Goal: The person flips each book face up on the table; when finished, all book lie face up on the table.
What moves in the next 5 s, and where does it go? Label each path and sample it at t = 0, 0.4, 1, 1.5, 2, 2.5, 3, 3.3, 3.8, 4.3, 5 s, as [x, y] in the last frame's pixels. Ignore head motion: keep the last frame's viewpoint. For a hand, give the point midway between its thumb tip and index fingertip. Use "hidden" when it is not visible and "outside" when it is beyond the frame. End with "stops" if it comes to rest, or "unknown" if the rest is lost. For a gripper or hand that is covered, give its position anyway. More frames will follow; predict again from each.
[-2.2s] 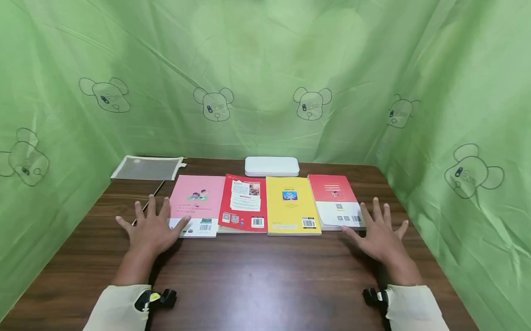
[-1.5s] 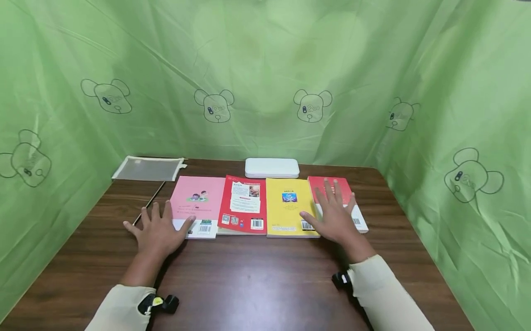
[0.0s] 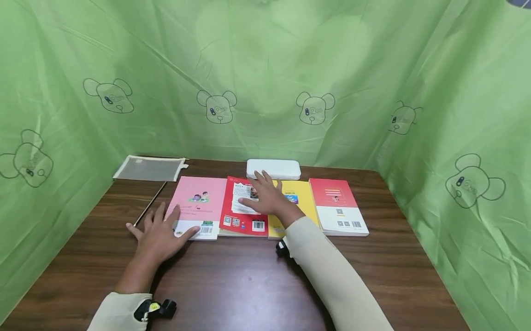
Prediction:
pink book: [198, 206] [198, 206] [198, 206] [198, 206] [198, 206] [198, 206] [196, 205] [196, 204] [195, 200] [199, 197] [205, 191]
left hand: [185, 217] [200, 224] [200, 225] [209, 230] [210, 229] [210, 231] [208, 229] [207, 225] [202, 217] [199, 212] [195, 201]
right hand: [241, 190] [232, 187] [223, 183] [220, 186] [219, 191] [219, 192] [218, 189] [217, 185] [214, 175] [212, 167] [208, 158]

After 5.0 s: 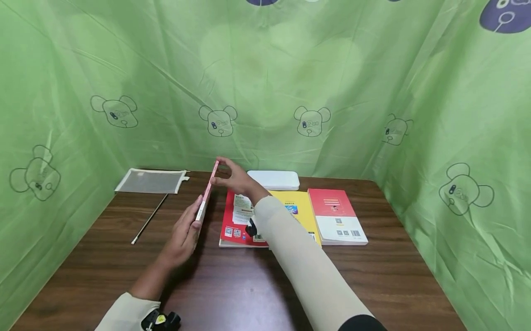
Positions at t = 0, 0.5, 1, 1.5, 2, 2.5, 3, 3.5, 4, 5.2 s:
pink book: [207, 200] [211, 206] [213, 206] [210, 205] [207, 206] [204, 207] [198, 210] [196, 214] [194, 219] [194, 220]
left hand: [198, 210] [201, 209] [204, 210] [199, 217] [190, 220] [183, 222] [172, 227] [168, 233] [167, 239] [173, 245]
right hand: [210, 169] [208, 168] [208, 167] [205, 170] [198, 174] [192, 177] [187, 184] [189, 192] [190, 200] [190, 206]

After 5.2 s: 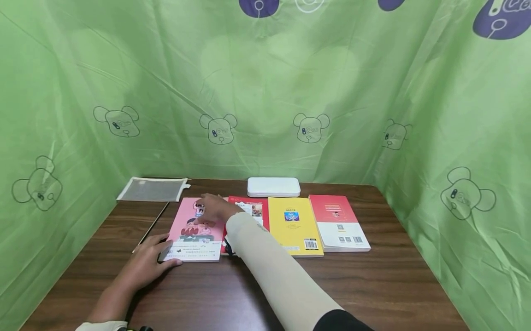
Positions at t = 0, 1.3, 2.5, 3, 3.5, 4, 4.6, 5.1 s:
red book with illustrated front cover: [250, 218] [250, 218] [250, 218] [250, 218] [250, 218] [248, 229] stops
left hand: [174, 253] [233, 246] [266, 249] [264, 247] [265, 246] [264, 244] [265, 236] [265, 229]
right hand: [191, 213] [243, 198] [261, 206] [261, 206] [260, 207] [258, 207] [258, 198] [264, 185]

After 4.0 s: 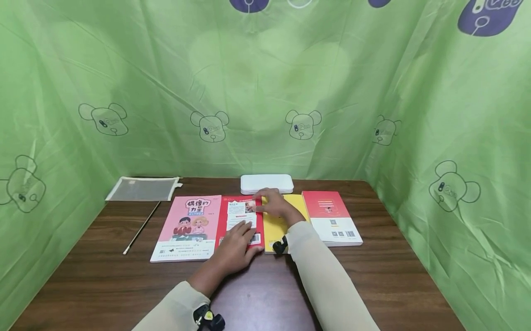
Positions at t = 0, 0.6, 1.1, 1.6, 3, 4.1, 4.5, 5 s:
red book with illustrated front cover: [241, 222] [243, 219] [245, 215] [252, 206] [256, 210] [249, 217] [246, 217] [244, 219]
left hand: [258, 241] [259, 233] [259, 226] [262, 220] [257, 220] [237, 227] [232, 229] [226, 233]
right hand: [251, 205] [252, 196] [257, 182] [256, 174] [251, 175] [237, 183] [232, 187] [228, 191]

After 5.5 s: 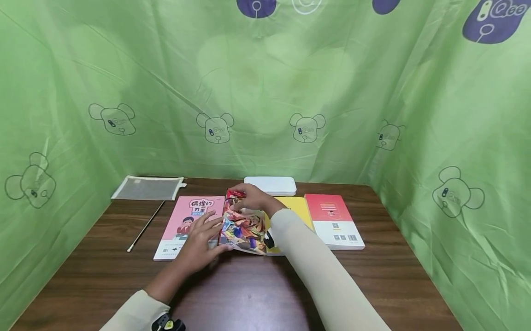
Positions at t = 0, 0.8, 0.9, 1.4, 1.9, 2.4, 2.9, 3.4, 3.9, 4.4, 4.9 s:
left hand: [225, 237] [223, 244] [223, 245] [224, 249] [226, 248] [230, 243] [244, 238] [263, 235] [276, 238] [290, 240] [304, 244]
right hand: [227, 200] [224, 208] [224, 209] [225, 212] [225, 213] [229, 213] [239, 211] [252, 205] [271, 199] [293, 195] [301, 196]

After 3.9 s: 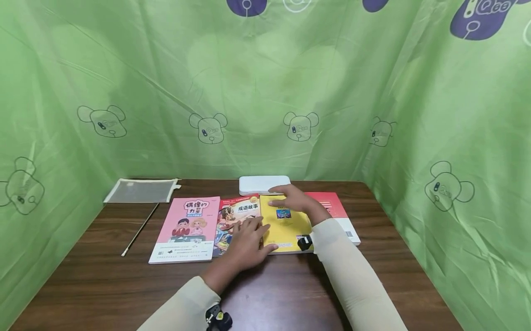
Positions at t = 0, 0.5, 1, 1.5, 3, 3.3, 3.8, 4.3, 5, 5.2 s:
yellow book: [285, 222] [285, 222] [285, 222] [285, 222] [285, 222] [287, 223] [287, 222] [290, 218] [295, 211] [297, 208]
left hand: [272, 237] [286, 239] [300, 242] [303, 243] [307, 244] [307, 243] [307, 241] [308, 233] [309, 222] [308, 221]
right hand: [267, 198] [288, 194] [296, 194] [296, 195] [296, 200] [295, 200] [295, 199] [295, 191] [298, 176] [298, 173]

